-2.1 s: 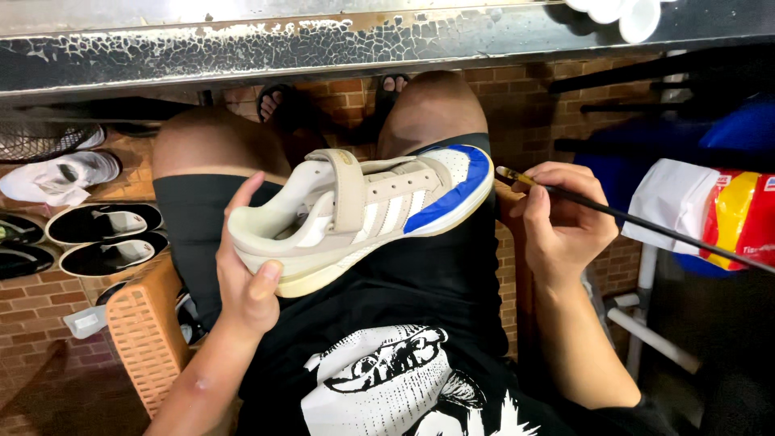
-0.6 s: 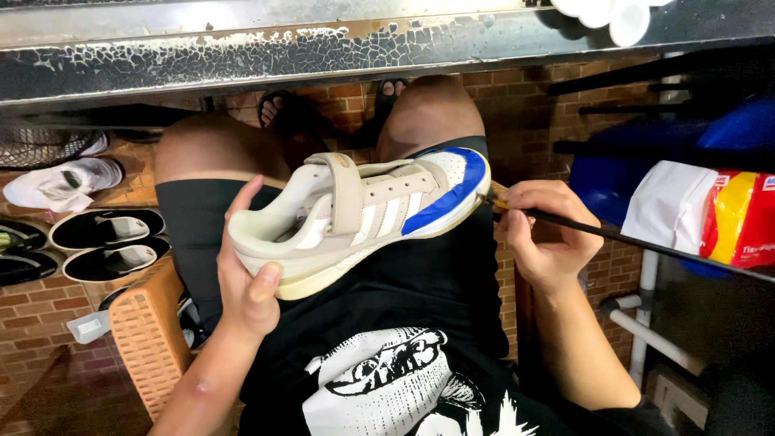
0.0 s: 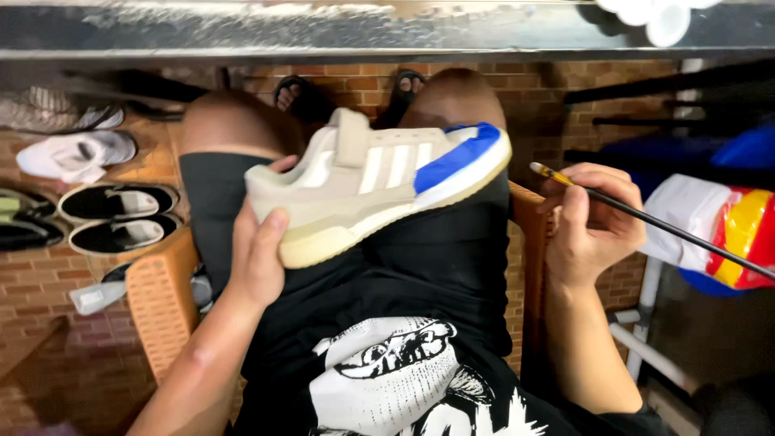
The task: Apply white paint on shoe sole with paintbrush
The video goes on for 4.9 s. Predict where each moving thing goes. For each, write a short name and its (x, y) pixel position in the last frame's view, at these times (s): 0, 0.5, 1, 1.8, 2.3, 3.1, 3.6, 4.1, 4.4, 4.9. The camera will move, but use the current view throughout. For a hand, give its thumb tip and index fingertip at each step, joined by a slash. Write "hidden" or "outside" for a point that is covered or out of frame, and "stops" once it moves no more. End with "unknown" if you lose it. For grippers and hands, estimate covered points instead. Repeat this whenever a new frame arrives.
beige sneaker with blue-taped toe: (375, 188) (380, 196) (395, 214) (403, 187) (394, 179) (400, 174) stops
long black paintbrush: (660, 224) (659, 220) outside outside (696, 258) (560, 241) (561, 233) (565, 232) (561, 231) (568, 247)
left hand: (281, 210)/(292, 163) (311, 225)/(317, 201) (338, 247)/(314, 224) (357, 247)/(307, 248) (352, 230)/(311, 239) (357, 238)/(311, 237) stops
right hand: (577, 183)/(580, 181) (578, 180)/(581, 183) outside outside (600, 209)/(598, 210) (448, 223)/(458, 219) (449, 211)/(458, 210) stops

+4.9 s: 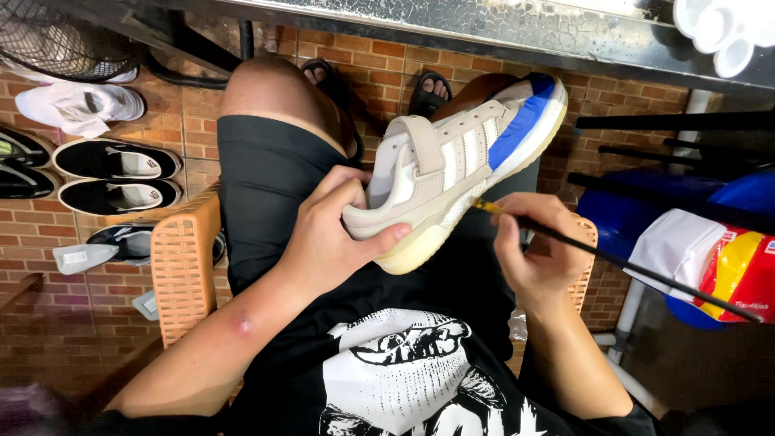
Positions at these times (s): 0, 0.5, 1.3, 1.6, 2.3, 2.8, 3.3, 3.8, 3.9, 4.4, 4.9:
long black paintbrush: (615, 260) (614, 260) (615, 264) (603, 265) (606, 267) (610, 261) (617, 273) (607, 268) (616, 274) (615, 258) (608, 276)
left hand: (405, 229)/(355, 222) (404, 230)/(355, 223) (404, 231)/(355, 224) (405, 230)/(357, 223) (404, 230)/(356, 223) (404, 230)/(354, 223) (403, 228)/(355, 221) (402, 230)/(355, 221) (402, 229)/(355, 221) (401, 228)/(354, 221) (390, 214)/(347, 218)
right hand: (498, 207)/(504, 211) (503, 200)/(507, 205) (513, 195)/(517, 200) (505, 197)/(506, 203) (503, 203)/(505, 207) (504, 200)/(506, 205) (510, 205)/(514, 208) (502, 203)/(506, 208) (509, 203)/(511, 209) (509, 198)/(512, 204) (514, 204)/(523, 208)

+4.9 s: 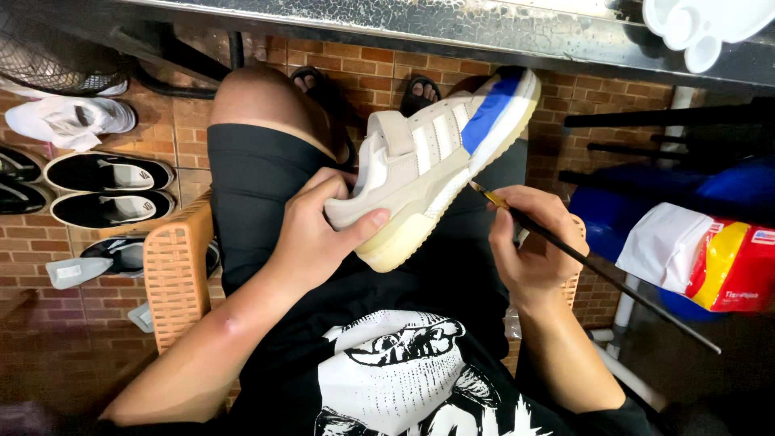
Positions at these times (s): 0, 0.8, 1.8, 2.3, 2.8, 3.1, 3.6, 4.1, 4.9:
beige sneaker with blue-taped toe: (432, 170) (432, 168) (432, 168) (430, 169) (431, 169) (431, 169) (417, 156) (418, 145) (403, 152)
long black paintbrush: (593, 266) (588, 246) (594, 242) (591, 253) (579, 261) (578, 258) (724, 308) outside outside
left hand: (380, 214)/(338, 220) (380, 213)/(339, 215) (380, 216)/(338, 217) (379, 215)/(337, 217) (380, 216)/(337, 218) (379, 217)/(337, 217) (362, 191)/(323, 150) (354, 168)/(336, 132) (328, 156)/(307, 103)
right hand: (500, 200)/(509, 204) (485, 205)/(495, 207) (498, 188)/(506, 193) (497, 190)/(502, 194) (491, 189)/(498, 194) (491, 189)/(497, 195) (669, 216)/(674, 217) outside outside

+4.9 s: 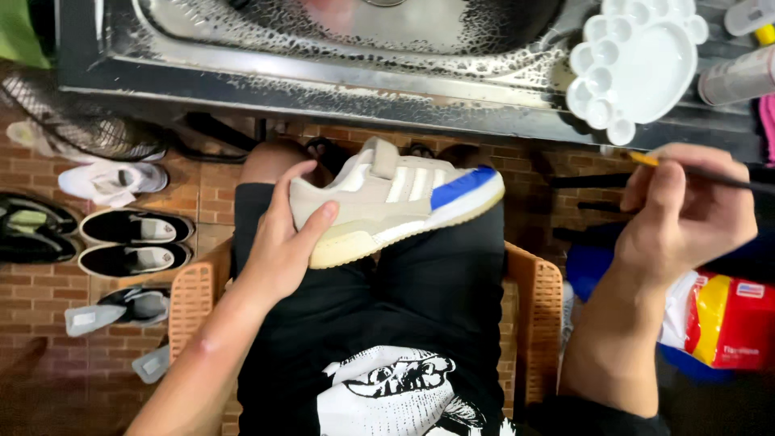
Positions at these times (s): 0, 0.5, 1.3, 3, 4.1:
beige sneaker with blue-taped toe: (390, 203) (400, 207) (394, 202) (439, 239) (511, 235)
long black paintbrush: (714, 177) (577, 327) (516, 316) hidden hidden
left hand: (331, 206)/(316, 168) (378, 177)/(353, 149) (380, 175)/(359, 156) (377, 228)/(367, 196) (478, 286)/(469, 241)
right hand: (671, 156)/(660, 159) (486, 284)/(487, 277) (445, 276)/(448, 264) outside outside

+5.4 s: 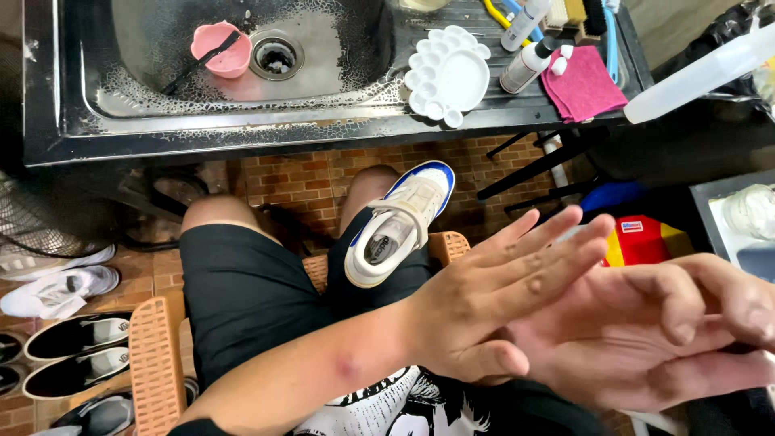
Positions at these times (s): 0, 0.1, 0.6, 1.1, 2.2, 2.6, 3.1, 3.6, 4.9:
beige sneaker with blue-taped toe: (400, 223) (400, 223) (400, 223) (419, 217) (373, 223) (362, 222) (361, 223) (359, 223) (355, 224)
long black paintbrush: hidden hidden hidden (714, 198) (535, 114) stops
small white sponge piece: (558, 65) (558, 65) (558, 65) (558, 65) (558, 65) (565, 64) (597, 69) (571, 84) (571, 84)
small white sponge piece: (566, 51) (566, 51) (566, 51) (566, 51) (566, 51) (566, 51) (566, 51) (566, 51) (406, 181)
left hand: (517, 363)/(585, 256) (511, 382)/(582, 265) (492, 339)/(525, 232) (431, 275)/(410, 257) (347, 226)/(321, 252) (328, 222)/(301, 247) (324, 222)/(299, 246) (322, 224)/(298, 247) (309, 216)/(290, 243)
right hand: (764, 381)/outside (767, 386)/outside outside (673, 174)/(662, 163) (570, 84)/(573, 84) (564, 71)/(570, 68) (602, 65)/(604, 68) (579, 62)/(587, 49) (413, 181)/(410, 180)

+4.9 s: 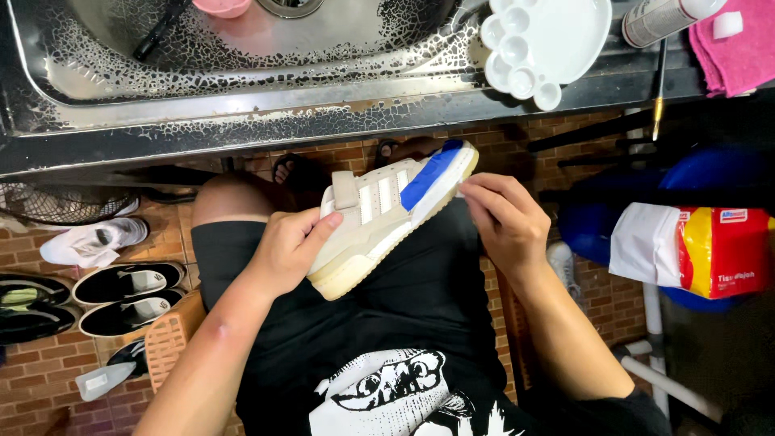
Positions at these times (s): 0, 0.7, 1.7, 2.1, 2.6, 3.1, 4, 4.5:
beige sneaker with blue-taped toe: (387, 218) (387, 219) (388, 220) (388, 221) (387, 221) (387, 220) (405, 240) (418, 237)
small white sponge piece: (461, 190) (470, 180) (465, 189) (468, 183) (467, 183) (500, 177) (768, 133) outside
left hand: (332, 214)/(311, 244) (332, 214)/(311, 245) (335, 216)/(310, 246) (336, 217)/(311, 247) (336, 217)/(309, 247) (336, 216)/(309, 247) (342, 266)/(376, 248) (381, 263)/(353, 282)
right hand: (468, 180)/(464, 182) (475, 177)/(471, 174) (472, 184)/(465, 184) (479, 181)/(470, 180) (477, 182)/(469, 180) (504, 178)/(501, 172) (770, 132)/outside outside

